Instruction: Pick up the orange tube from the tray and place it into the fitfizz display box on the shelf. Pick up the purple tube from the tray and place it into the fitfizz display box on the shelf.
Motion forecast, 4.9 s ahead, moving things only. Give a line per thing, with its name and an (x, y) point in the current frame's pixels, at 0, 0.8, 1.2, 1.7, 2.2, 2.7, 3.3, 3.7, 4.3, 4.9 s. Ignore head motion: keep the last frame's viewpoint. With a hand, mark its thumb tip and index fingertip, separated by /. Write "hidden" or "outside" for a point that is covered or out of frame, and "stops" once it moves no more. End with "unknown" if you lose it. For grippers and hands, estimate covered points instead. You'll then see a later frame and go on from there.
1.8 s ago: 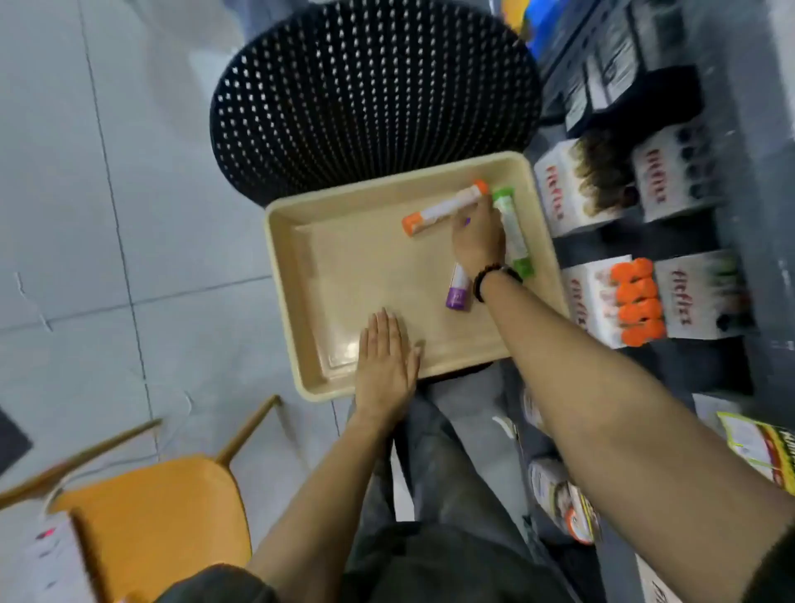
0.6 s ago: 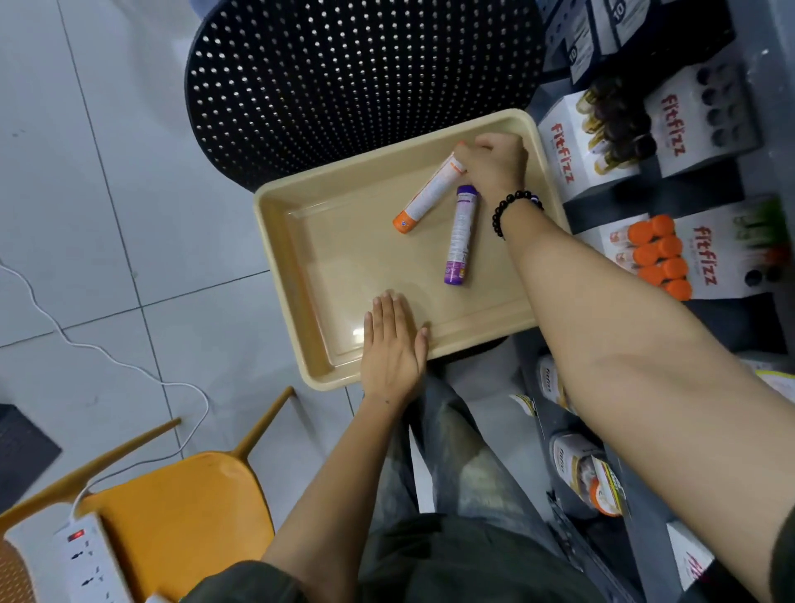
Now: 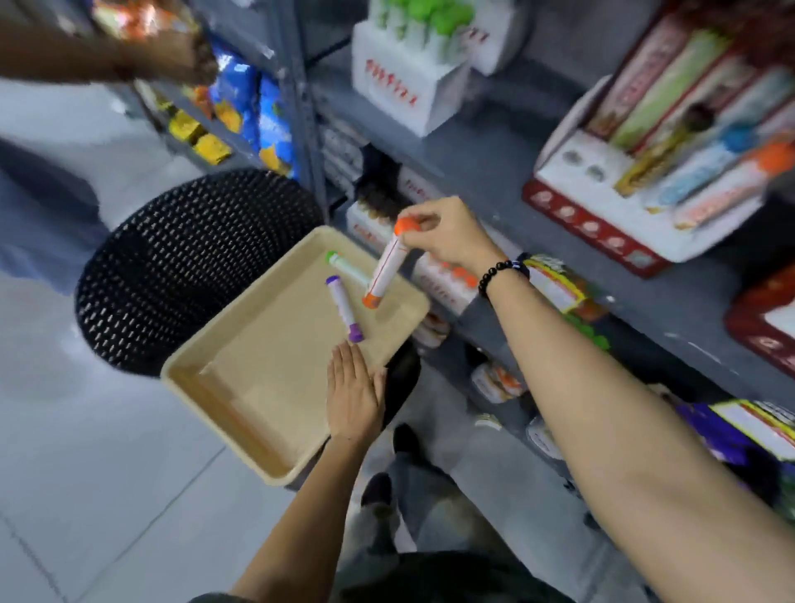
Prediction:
orange-capped white tube: (389, 264) outside outside outside outside outside outside outside outside outside
left hand: (378, 366)/(349, 346) (735, 349)/(725, 297) (739, 356)/(714, 302) (740, 357)/(713, 303) (742, 358)/(714, 303) (741, 358)/(715, 302) (737, 357)/(712, 302) (737, 357)/(712, 302) (726, 355)/(708, 303) (485, 335)/(464, 296)
right hand: (406, 240)/(402, 233) outside outside outside outside outside outside outside outside (572, 228)/(567, 186)

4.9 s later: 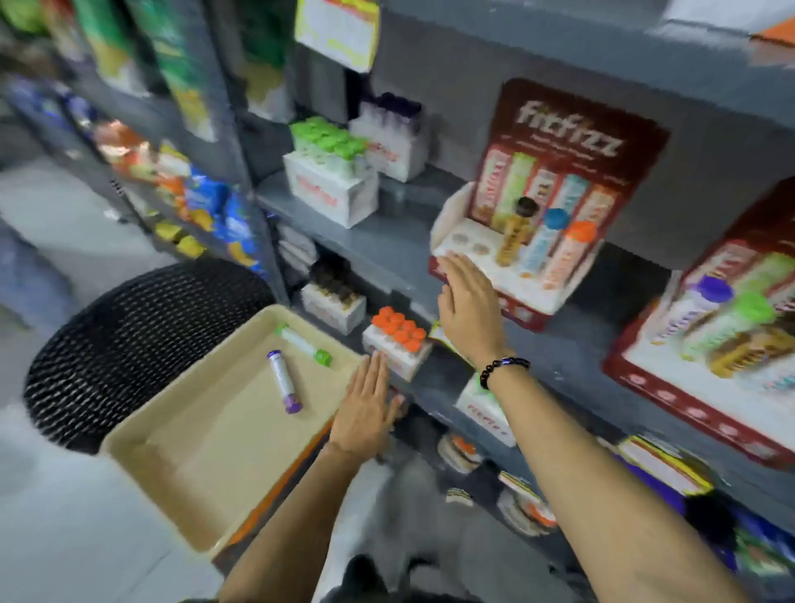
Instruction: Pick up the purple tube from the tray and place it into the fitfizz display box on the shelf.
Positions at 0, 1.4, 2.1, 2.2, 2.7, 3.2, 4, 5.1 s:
purple-capped white tube: (283, 380) (286, 383) (326, 330) (347, 309) (482, 240) (507, 209) (507, 205) (494, 224)
left hand: (398, 387)/(381, 354) (295, 433)/(272, 431) (310, 399)/(287, 392) (321, 378)/(301, 370) (426, 295)/(412, 268) (443, 295)/(427, 264) stops
right hand: (450, 290)/(444, 259) (277, 368)/(274, 359) (322, 321)/(329, 313) (345, 298)/(350, 291) (486, 226)/(489, 208) (517, 191)/(508, 166) (518, 183)/(508, 158) (507, 203)/(498, 178)

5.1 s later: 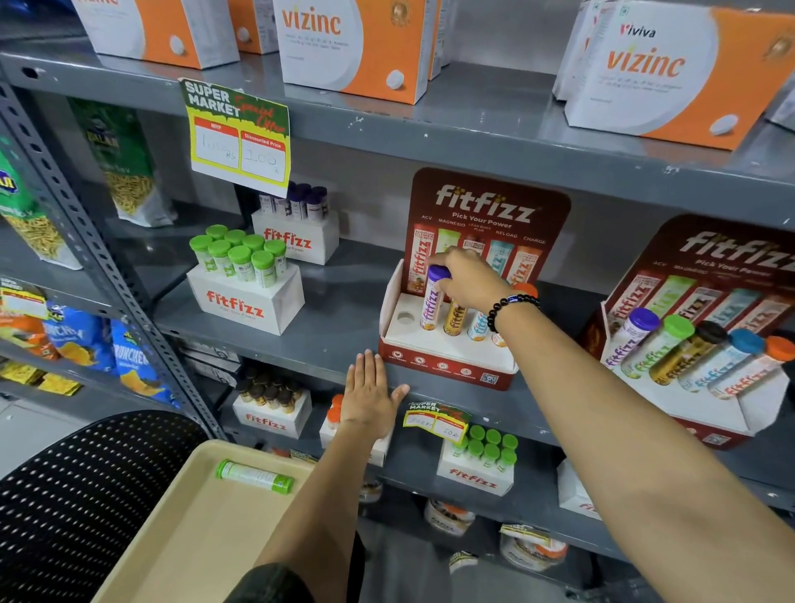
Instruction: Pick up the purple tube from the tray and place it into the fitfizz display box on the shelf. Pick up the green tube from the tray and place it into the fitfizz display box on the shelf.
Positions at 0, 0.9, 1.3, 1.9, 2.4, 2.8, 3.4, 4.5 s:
green-capped white tube: (255, 476) (255, 476) (255, 476) (267, 473) (279, 470) (318, 367) (416, 282) (415, 277)
left hand: (404, 382)/(377, 350) (292, 513)/(250, 505) (287, 553)/(247, 569) (288, 553)/(247, 570) (298, 540)/(258, 544) (327, 447)/(294, 423) (391, 362)/(362, 336) (394, 365)/(367, 338)
right hand: (444, 281)/(427, 257) (274, 398)/(251, 387) (254, 473)/(232, 472) (223, 476)/(217, 475) (267, 455)/(263, 452) (325, 344)/(315, 347) (418, 264)/(411, 236) (424, 257)/(407, 239)

